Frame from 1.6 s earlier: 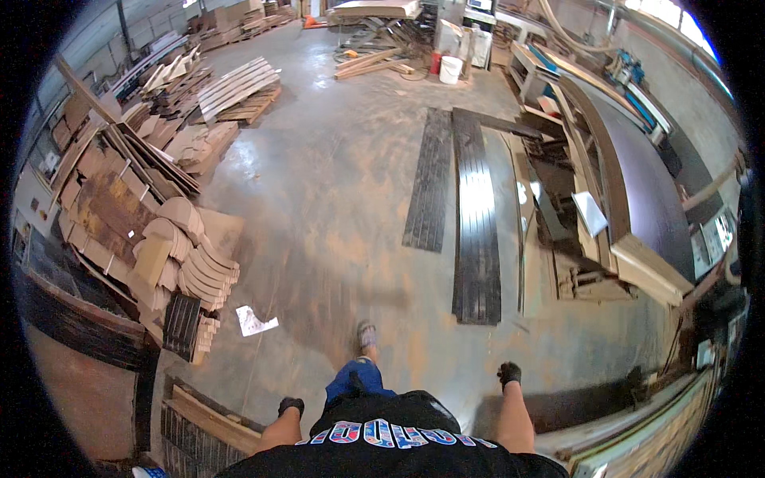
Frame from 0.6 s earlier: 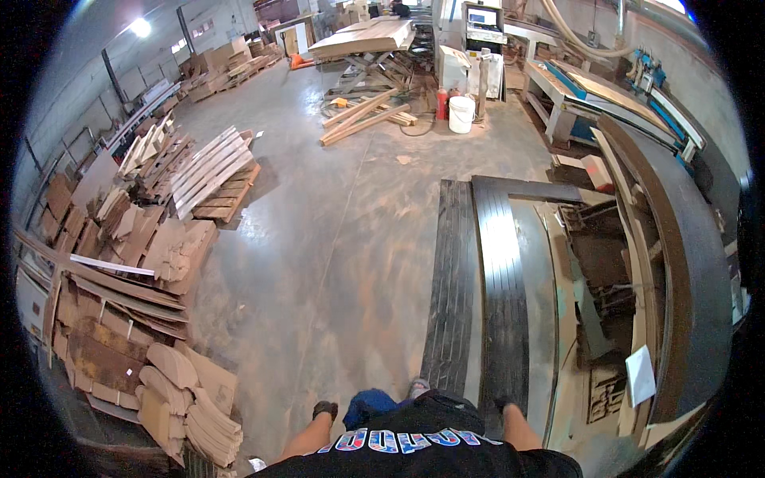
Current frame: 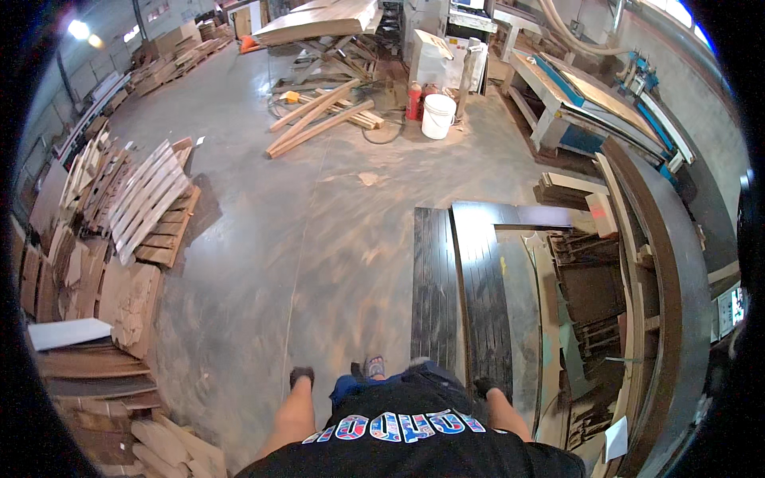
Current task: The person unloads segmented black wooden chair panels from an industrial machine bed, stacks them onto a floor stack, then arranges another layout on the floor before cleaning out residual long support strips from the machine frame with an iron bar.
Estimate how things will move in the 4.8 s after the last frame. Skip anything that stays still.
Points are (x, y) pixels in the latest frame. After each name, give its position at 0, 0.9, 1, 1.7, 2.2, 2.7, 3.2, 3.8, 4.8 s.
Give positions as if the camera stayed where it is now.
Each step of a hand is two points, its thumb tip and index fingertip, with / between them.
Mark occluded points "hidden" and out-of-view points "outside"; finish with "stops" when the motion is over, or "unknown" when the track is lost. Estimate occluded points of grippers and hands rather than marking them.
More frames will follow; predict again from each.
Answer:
left hand: (311, 374)/(309, 373) (333, 253)/(328, 257) (344, 237)/(340, 241) (399, 128)/(398, 127) (442, 135)/(438, 138) (543, 101)/(541, 101) (581, 116)/(580, 116) (624, 129)/(623, 129) (630, 133)/(627, 130)
right hand: (479, 382)/(481, 378) (504, 218)/(502, 221) (507, 231)/(505, 237) (495, 218)/(493, 221) (538, 187)/(538, 192) (545, 199)/(543, 202) (602, 157)/(603, 161) (622, 213)/(617, 216) (654, 164)/(656, 162)

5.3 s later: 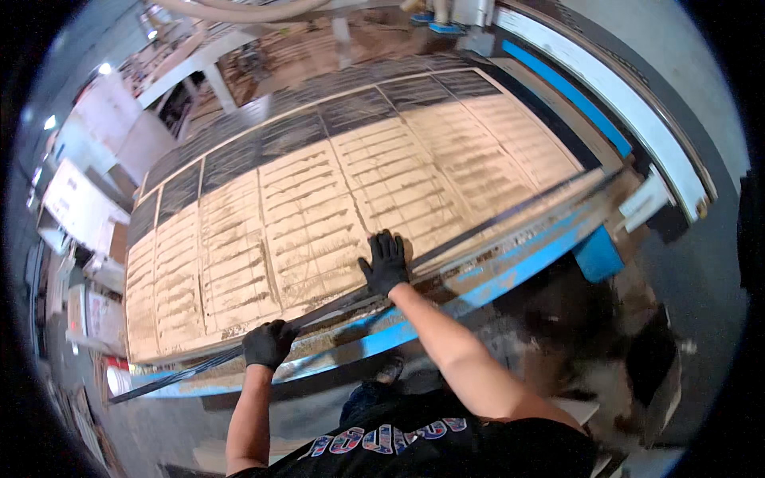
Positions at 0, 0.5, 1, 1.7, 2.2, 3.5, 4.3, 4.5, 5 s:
long thin black wooden strip: (239, 350) (286, 395) (324, 339) (410, 267) (403, 237) (421, 382) (398, 432) (368, 447) (230, 420)
long thin black wooden strip: (490, 223) (490, 223) (490, 223) (494, 207) (485, 210) (452, 342) (397, 401) (358, 409) (224, 427)
left hand: (296, 330)/(284, 329) (313, 398)/(301, 401) (385, 305)/(367, 309) (480, 232)/(465, 221) (474, 216)/(461, 214) (473, 377)/(460, 380) (413, 461)/(406, 459) (375, 467)/(360, 470) (219, 441)/(195, 448)
right hand: (362, 257)/(372, 233) (357, 255)/(362, 238) (512, 250)/(513, 242) (583, 177)/(586, 169) (569, 155)/(574, 148) (539, 161)/(533, 157) (378, 281)/(363, 287) (305, 311)/(298, 317) (177, 428)/(169, 414)

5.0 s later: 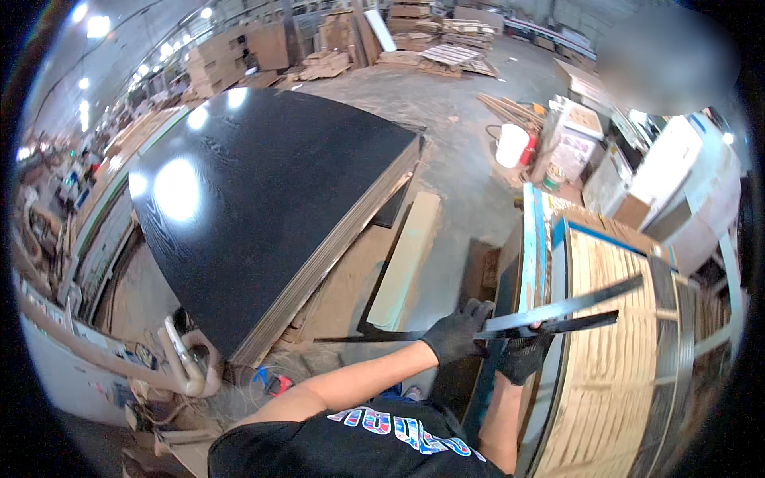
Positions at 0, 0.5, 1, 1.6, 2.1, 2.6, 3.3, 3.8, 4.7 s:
long thin black wooden strip: (480, 327) (545, 227) (540, 163) (513, 102) (490, 93) (440, 77) (413, 55) (400, 36) (368, 2)
long thin black wooden strip: (484, 335) (549, 233) (543, 171) (512, 105) (490, 93) (440, 73) (413, 52) (400, 35) (367, 2)
left hand: (484, 344)/(489, 305) (559, 234)/(563, 212) (545, 167)/(546, 168) (489, 131)/(489, 116) (466, 107)/(468, 108) (419, 89)/(419, 88) (400, 61)/(399, 56) (360, 102)/(357, 107) (335, 64)/(333, 66)
right hand: (526, 321)/(540, 313) (585, 213)/(592, 208) (564, 148)/(567, 148) (531, 82)/(530, 81) (524, 74)/(522, 73) (465, 65)/(462, 65) (446, 46)/(443, 46) (412, 27)/(413, 26) (364, 2)/(367, 2)

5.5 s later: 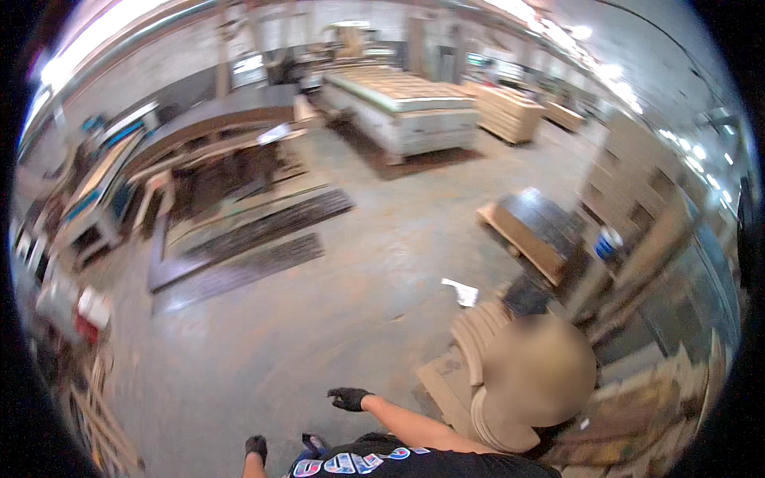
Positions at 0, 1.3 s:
left hand: (262, 444)/(260, 440) (198, 462)/(204, 465)
right hand: (331, 401)/(327, 392) (176, 294)/(179, 297)

